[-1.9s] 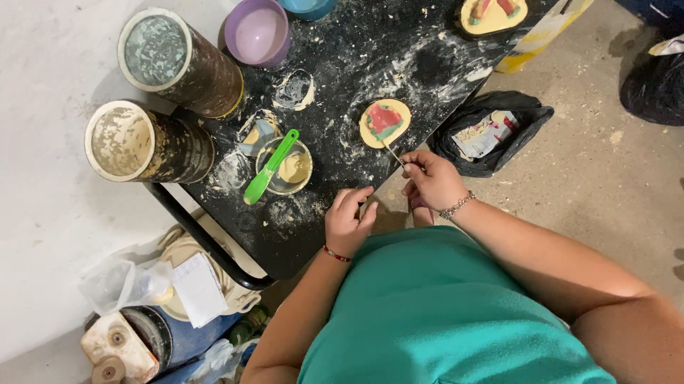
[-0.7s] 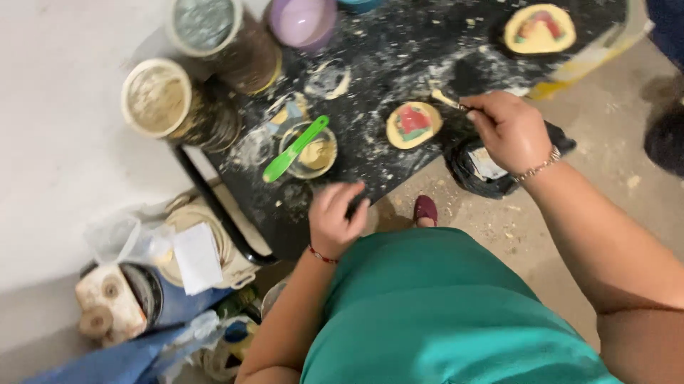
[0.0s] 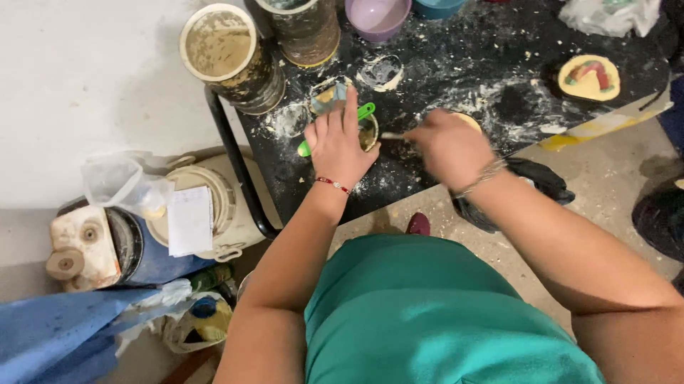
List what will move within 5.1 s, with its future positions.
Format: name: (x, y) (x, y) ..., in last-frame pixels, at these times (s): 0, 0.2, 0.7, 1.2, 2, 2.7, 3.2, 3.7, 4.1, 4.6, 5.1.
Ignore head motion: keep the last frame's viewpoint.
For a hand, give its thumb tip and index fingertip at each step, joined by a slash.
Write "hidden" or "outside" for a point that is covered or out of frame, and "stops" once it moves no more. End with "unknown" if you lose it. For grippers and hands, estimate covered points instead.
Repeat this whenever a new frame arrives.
thin metal plaster spatula: (406, 137) (505, 118) (487, 149) (439, 165) (384, 148) (501, 101) (505, 97) stops
dental flask with full red wax palate: (462, 126) (462, 126) (462, 126) (462, 126) (462, 126) (462, 126) (466, 123) (495, 134) outside outside outside
left hand: (376, 147)/(349, 89) (382, 154)/(351, 91) (392, 183)/(371, 128) (359, 174)/(324, 109) (372, 150)/(347, 92) (436, 172)/(415, 121) (464, 156)/(448, 82) (485, 163)/(479, 83) (679, 221)/outside outside outside
right hand: (418, 144)/(410, 141) (504, 130)/(509, 118) (494, 161)/(493, 150) (441, 175)/(437, 158) (390, 151)/(390, 145) (505, 113)/(509, 93) (537, 118)/(527, 103) (663, 248)/(673, 230) outside outside outside

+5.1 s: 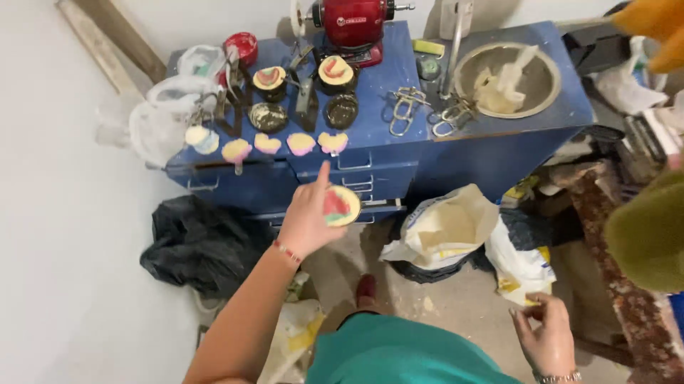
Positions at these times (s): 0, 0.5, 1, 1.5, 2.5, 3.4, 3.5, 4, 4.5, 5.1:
dental flask with full red wax palate: (338, 206) (338, 90) (341, 96) (331, 84) hidden hidden hidden hidden hidden hidden
left hand: (347, 229)/(326, 164) (331, 110)/(353, 58) (332, 112)/(359, 69) (325, 126)/(320, 99) outside outside outside outside outside outside
right hand: (516, 312)/(531, 297) (465, 237)/(475, 217) (464, 221)/(474, 203) (462, 215)/(462, 205) outside outside outside outside outside outside

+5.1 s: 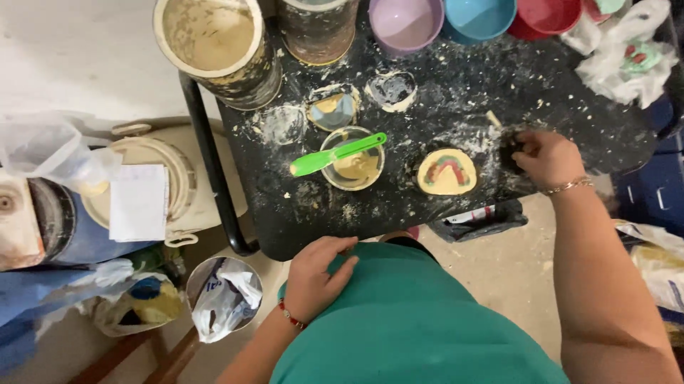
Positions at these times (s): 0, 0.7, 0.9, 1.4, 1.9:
thin metal plaster spatula: (508, 140) (457, 160) (440, 167) (392, 187) (526, 183)
left hand: (356, 258)/(357, 239) (352, 195)/(343, 129) (352, 189)/(346, 131) (352, 183)/(345, 134) (405, 243)/(405, 216)
right hand: (518, 157)/(520, 138) (385, 150)/(390, 153) (386, 155)/(389, 156) (398, 182)/(400, 175) (532, 181)/(528, 176)

